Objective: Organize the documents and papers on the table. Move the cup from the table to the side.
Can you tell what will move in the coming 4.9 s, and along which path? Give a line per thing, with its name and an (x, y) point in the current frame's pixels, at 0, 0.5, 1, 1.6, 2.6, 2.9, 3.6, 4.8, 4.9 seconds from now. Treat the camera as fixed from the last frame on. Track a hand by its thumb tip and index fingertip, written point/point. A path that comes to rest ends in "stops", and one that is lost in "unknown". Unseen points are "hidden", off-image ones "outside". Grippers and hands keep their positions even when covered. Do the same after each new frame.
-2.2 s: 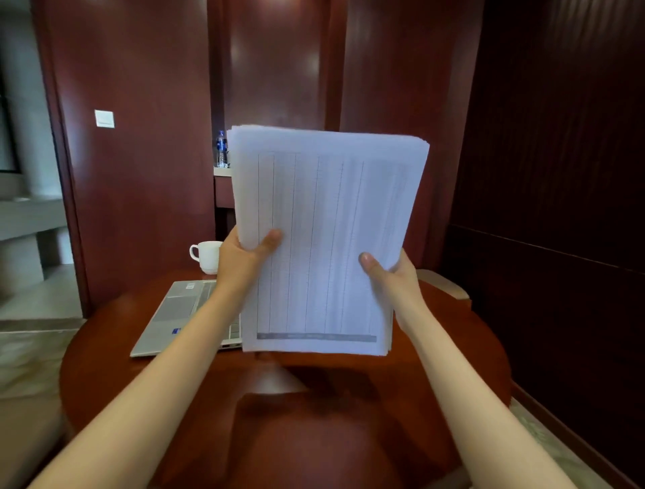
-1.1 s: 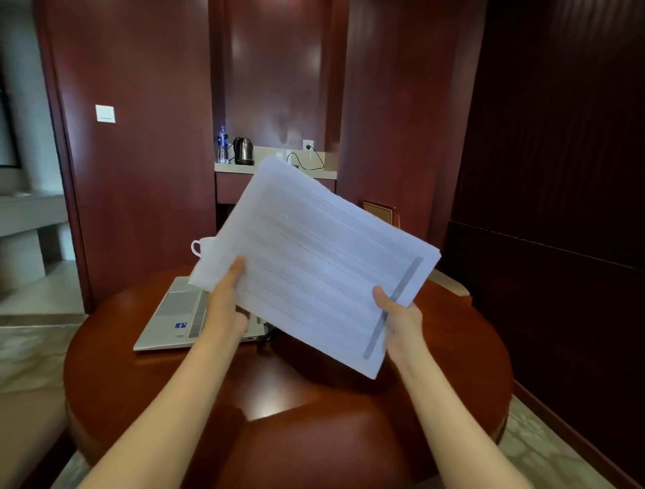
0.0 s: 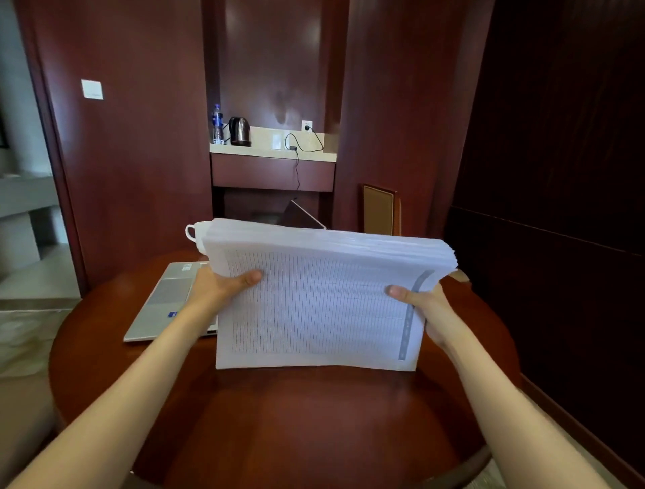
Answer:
stack of printed papers: (322, 300) (323, 292) (329, 321) (339, 384) (336, 387) (331, 386) (343, 364) stops
left hand: (277, 272)/(254, 254) (267, 257)/(248, 245) (270, 283)/(259, 283) (279, 359)/(234, 337) (256, 378)/(216, 329) (260, 373)/(207, 328) (180, 310)/(175, 292) (116, 251)/(128, 244) (104, 249)/(121, 241)
right hand: (380, 291)/(387, 265) (384, 282)/(389, 259) (390, 294)/(383, 290) (378, 362)/(406, 349) (389, 357)/(409, 335) (392, 354)/(417, 315) (233, 311)/(229, 301) (169, 266)/(180, 260) (165, 261)/(178, 255)

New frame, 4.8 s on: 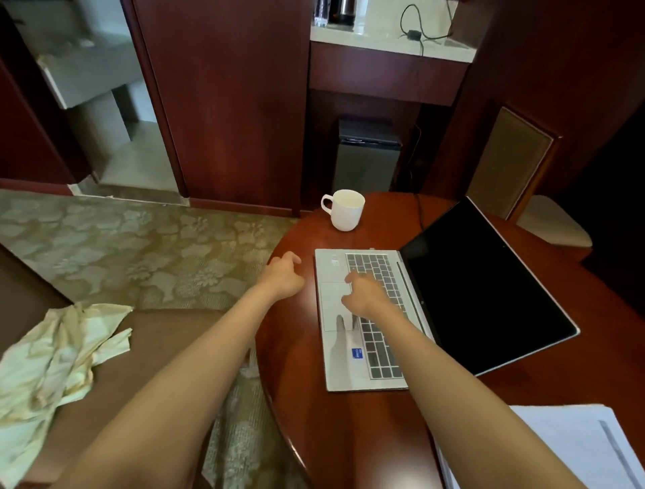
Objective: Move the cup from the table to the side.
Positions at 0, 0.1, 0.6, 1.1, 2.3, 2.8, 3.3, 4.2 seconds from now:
white mug: (347, 210) (347, 210) (347, 210) (347, 210) (347, 210) (347, 210) (356, 210) (406, 193)
left hand: (298, 280)/(299, 260) (287, 278)/(293, 256) (297, 277)/(302, 245) (325, 256)/(327, 230) (323, 209)/(329, 200) (335, 219)/(337, 203) (337, 216)/(360, 203) (386, 197)/(417, 185)
right hand: (346, 296)/(347, 277) (345, 293)/(347, 275) (339, 285)/(346, 257) (352, 265)/(370, 241) (333, 231)/(360, 223) (348, 229)/(377, 220) (342, 217)/(371, 211) (387, 196)/(421, 195)

